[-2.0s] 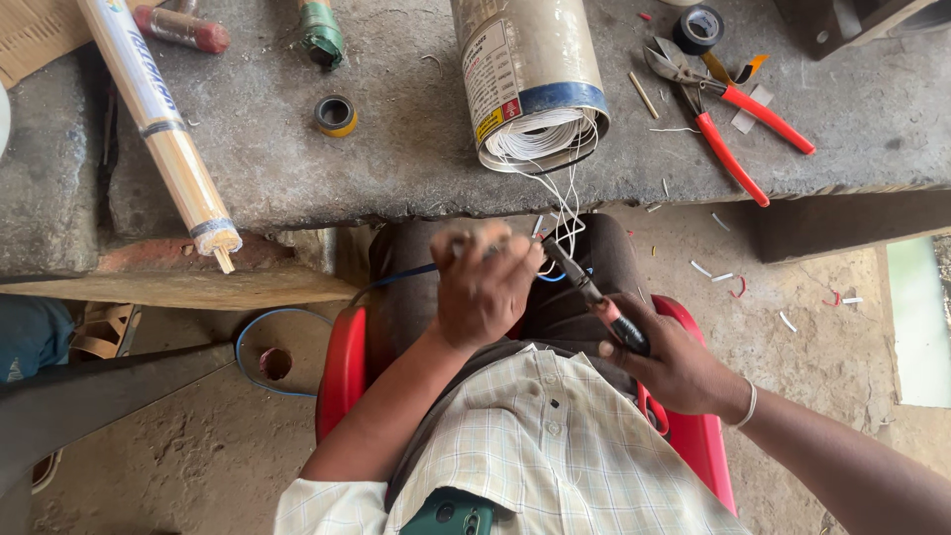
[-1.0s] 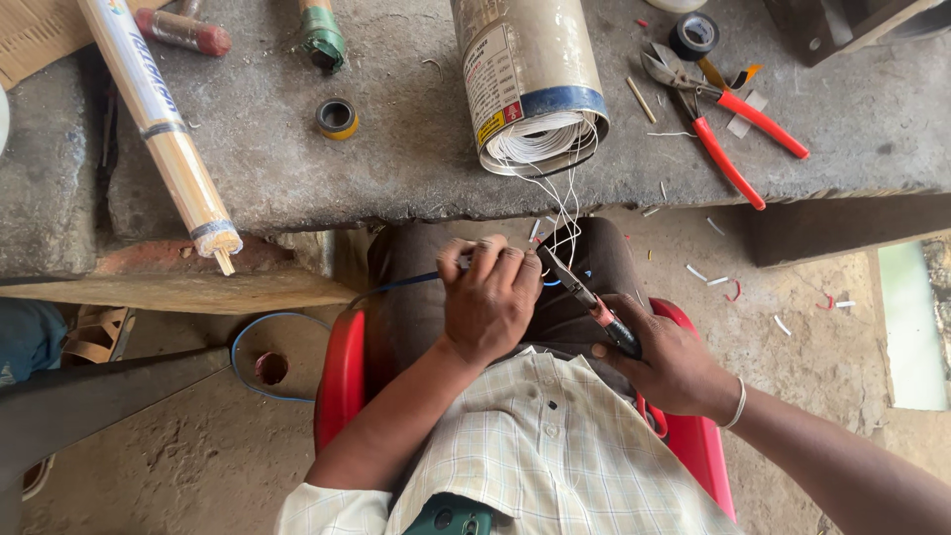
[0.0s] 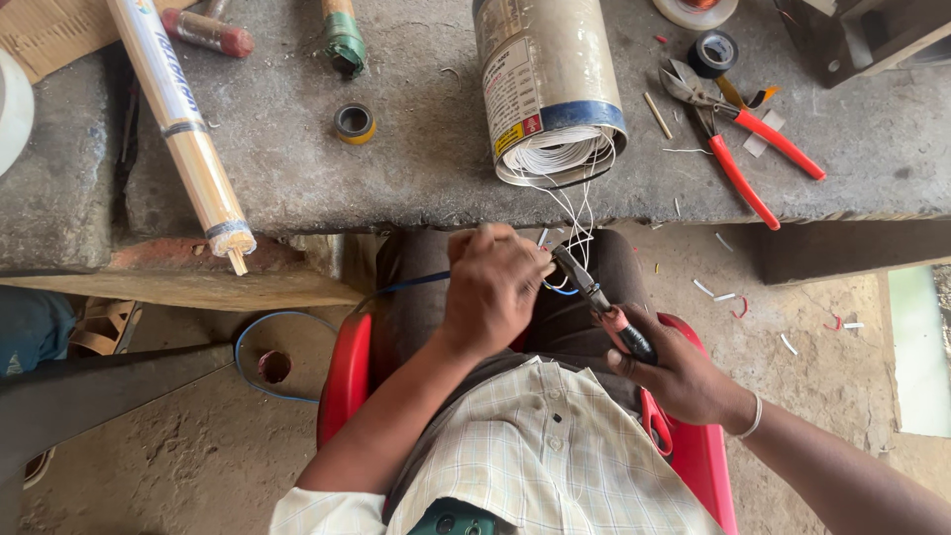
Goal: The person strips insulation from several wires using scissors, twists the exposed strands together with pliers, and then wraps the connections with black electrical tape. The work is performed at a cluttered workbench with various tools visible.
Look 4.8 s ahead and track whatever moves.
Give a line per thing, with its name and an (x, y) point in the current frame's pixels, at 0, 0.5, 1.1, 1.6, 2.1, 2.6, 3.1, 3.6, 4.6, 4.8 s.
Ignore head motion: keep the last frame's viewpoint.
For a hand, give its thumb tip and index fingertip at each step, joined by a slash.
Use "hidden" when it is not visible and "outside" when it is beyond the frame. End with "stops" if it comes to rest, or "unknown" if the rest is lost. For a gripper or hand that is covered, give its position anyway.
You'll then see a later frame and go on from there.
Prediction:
black and red handled pliers: (606, 311) (608, 320) (625, 314) (628, 332) (629, 317) (624, 329) (590, 313) (591, 309) (600, 313) (603, 313)
blue cable with spliced wires: (513, 272) (518, 281) (534, 274) (527, 271) (527, 274) (526, 278) (530, 275) (527, 267) (536, 276) (539, 277)
left hand: (549, 267)/(546, 258) (553, 281)/(546, 279) (560, 279)/(550, 269) (555, 279)/(551, 268) (557, 293)/(553, 278) (560, 284)/(555, 273) (556, 266)/(552, 269) (550, 258)/(550, 266) (560, 270)/(558, 279) (561, 273)/(560, 279)
right hand: (607, 358)/(603, 317) (610, 368)/(607, 317) (626, 359)/(625, 315) (643, 381)/(636, 381) (635, 343)/(652, 379) (633, 368)/(619, 367) (582, 356)/(581, 335) (586, 354)/(583, 320) (598, 358)/(602, 296) (599, 355)/(603, 303)

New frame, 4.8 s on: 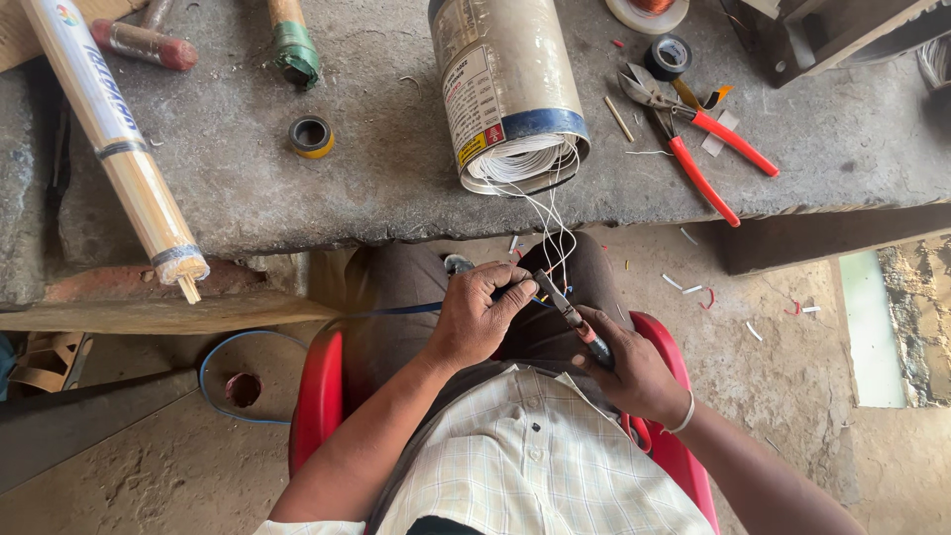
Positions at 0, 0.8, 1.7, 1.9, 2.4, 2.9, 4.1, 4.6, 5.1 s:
black and red handled pliers: (576, 320) (727, 286) (754, 103) (761, 55) (800, 141) stops
red-handled scissors: (635, 427) (635, 427) (635, 427) (635, 427) (635, 427) (703, 289) (593, 144) stops
black electrical tape roll: (667, 56) (667, 56) (667, 56) (667, 56) (667, 56) (667, 56) (667, 56) (667, 56) (732, 27)
blue cable with spliced wires: (511, 288) (492, 292) (428, 305) (429, 306) (429, 307) (424, 299) stops
left hand: (533, 285)/(532, 290) (520, 292)/(516, 282) (430, 281)/(426, 264) (425, 276)/(424, 262) (427, 286)/(428, 276) (454, 381)/(458, 366) (466, 379)/(469, 367) (492, 364)/(502, 354) (477, 342)/(476, 335)
right hand: (575, 363)/(576, 309) (704, 297)/(710, 261) (706, 50)/(719, 49) (712, 73)/(712, 83) (645, 350)/(648, 345) (707, 251)/(705, 228) (638, 217)/(627, 221) (686, 136)/(678, 136) (732, 14)/outside

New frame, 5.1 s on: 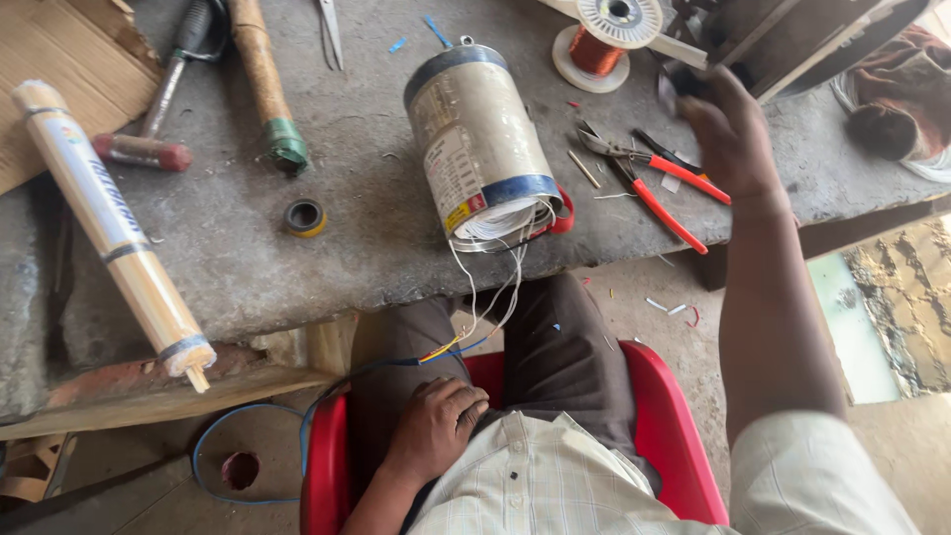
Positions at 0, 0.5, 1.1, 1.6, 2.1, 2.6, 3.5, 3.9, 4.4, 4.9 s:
black electrical tape roll: (676, 89) (537, 389) (530, 383) (534, 378) (575, 321) (590, 299) (583, 289) (586, 288) (592, 278) (561, 350)
blue cable with spliced wires: (419, 361) (419, 361) (419, 361) (419, 361) (460, 353) (467, 366) (468, 366) (458, 346) (450, 324) (462, 330)
left hand: (485, 405)/(483, 397) (548, 420)/(534, 381) (536, 422)/(533, 400) (523, 398)/(516, 388) (511, 360)/(480, 317) (503, 382)/(479, 310) (531, 393)/(527, 371) (541, 384)/(519, 288) (489, 334)/(497, 317) (479, 346)/(499, 318)
right hand: (676, 93)/(669, 78) (573, 379)/(542, 368) (545, 453)/(533, 379) (549, 419)/(522, 357) (638, 321)/(561, 319) (654, 282)/(576, 307) (649, 272)/(576, 309) (653, 268)/(578, 307) (654, 260)/(580, 295) (583, 369)/(539, 330)

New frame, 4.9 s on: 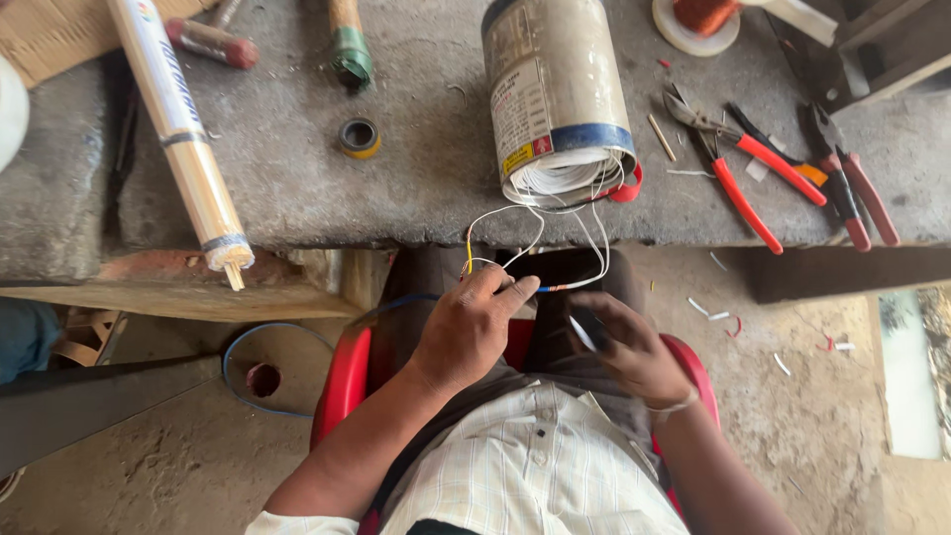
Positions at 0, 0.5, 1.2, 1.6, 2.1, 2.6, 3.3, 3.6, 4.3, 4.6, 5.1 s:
black electrical tape roll: (588, 330) (542, 297) (549, 318) (553, 331) (548, 292) (552, 320) (552, 327) (549, 318) (555, 318) (551, 301) (561, 310)
blue cable with spliced wires: (490, 285) (495, 297) (510, 303) (512, 308) (513, 309) (510, 304) (509, 296) (512, 297) (513, 300) stops
left hand: (506, 303)/(532, 278) (528, 309)/(538, 269) (522, 320)/(557, 300) (534, 327)/(556, 309) (540, 326)/(535, 319) (540, 324)/(537, 314) (536, 317)/(533, 307) (537, 317)/(533, 307) (533, 321)/(537, 314) (542, 326)/(545, 319) (549, 329)/(544, 324)
right hand: (612, 348)/(572, 301) (546, 332)/(540, 265) (553, 342)/(543, 284) (554, 359)/(547, 302) (564, 318)/(569, 258) (547, 351)/(546, 304) (555, 357)/(545, 308) (539, 345)/(545, 300) (541, 338)/(548, 302) (564, 332)/(554, 272) (555, 310)/(556, 279)

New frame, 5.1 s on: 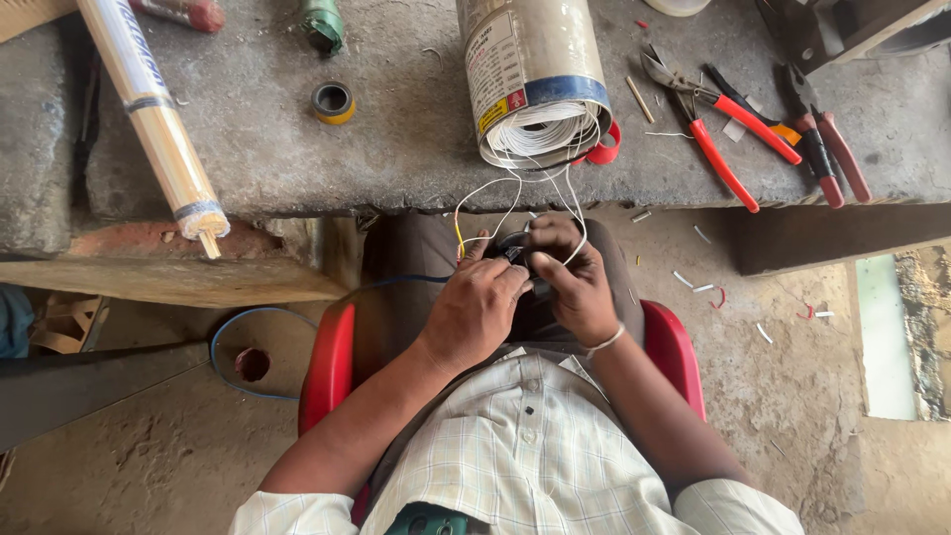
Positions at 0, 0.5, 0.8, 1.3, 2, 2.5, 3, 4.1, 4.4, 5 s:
black electrical tape roll: (538, 267) (542, 296) (538, 285) (535, 256) (540, 284) (543, 280) (532, 267) (556, 286) (533, 273) (532, 255)
left hand: (527, 286)/(522, 281) (517, 276)/(518, 262) (525, 278)/(520, 272) (521, 283)/(526, 271) (519, 274)/(517, 262) (522, 278)/(517, 270) (527, 283)/(528, 268) (522, 278)/(523, 263) (524, 280)/(522, 268) (531, 282)/(526, 274)
right hand: (533, 267)/(533, 237) (543, 306)/(534, 257) (531, 281)/(526, 255) (544, 282)/(540, 229) (550, 309)/(540, 257) (534, 302)/(534, 260) (534, 276)/(531, 246) (559, 305)/(543, 251) (535, 279)/(533, 246) (538, 251)/(535, 223)

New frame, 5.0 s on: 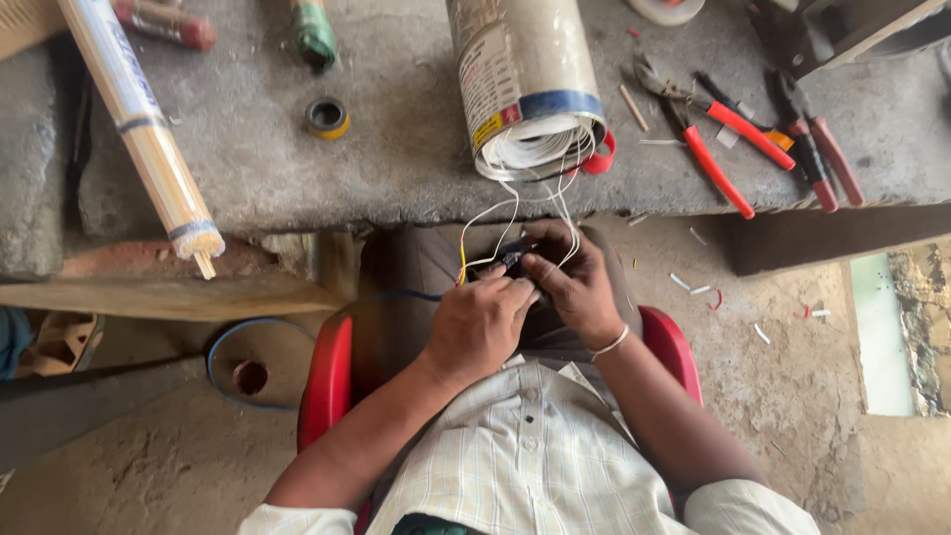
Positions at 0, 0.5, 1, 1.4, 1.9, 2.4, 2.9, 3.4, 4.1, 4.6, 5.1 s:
black electrical tape roll: (532, 267) (552, 294) (552, 285) (532, 262) (554, 284) (545, 287) (533, 262) (554, 282) (554, 277) (548, 287) (546, 278)
right hand: (537, 264)/(534, 236) (557, 315)/(537, 264) (542, 314)/(538, 276) (551, 278)/(538, 238) (538, 318)/(539, 272) (552, 309)/(531, 268) (550, 286)/(535, 248) (560, 311)/(547, 273) (543, 306)/(538, 264) (559, 316)/(537, 271) (581, 289)/(539, 248)

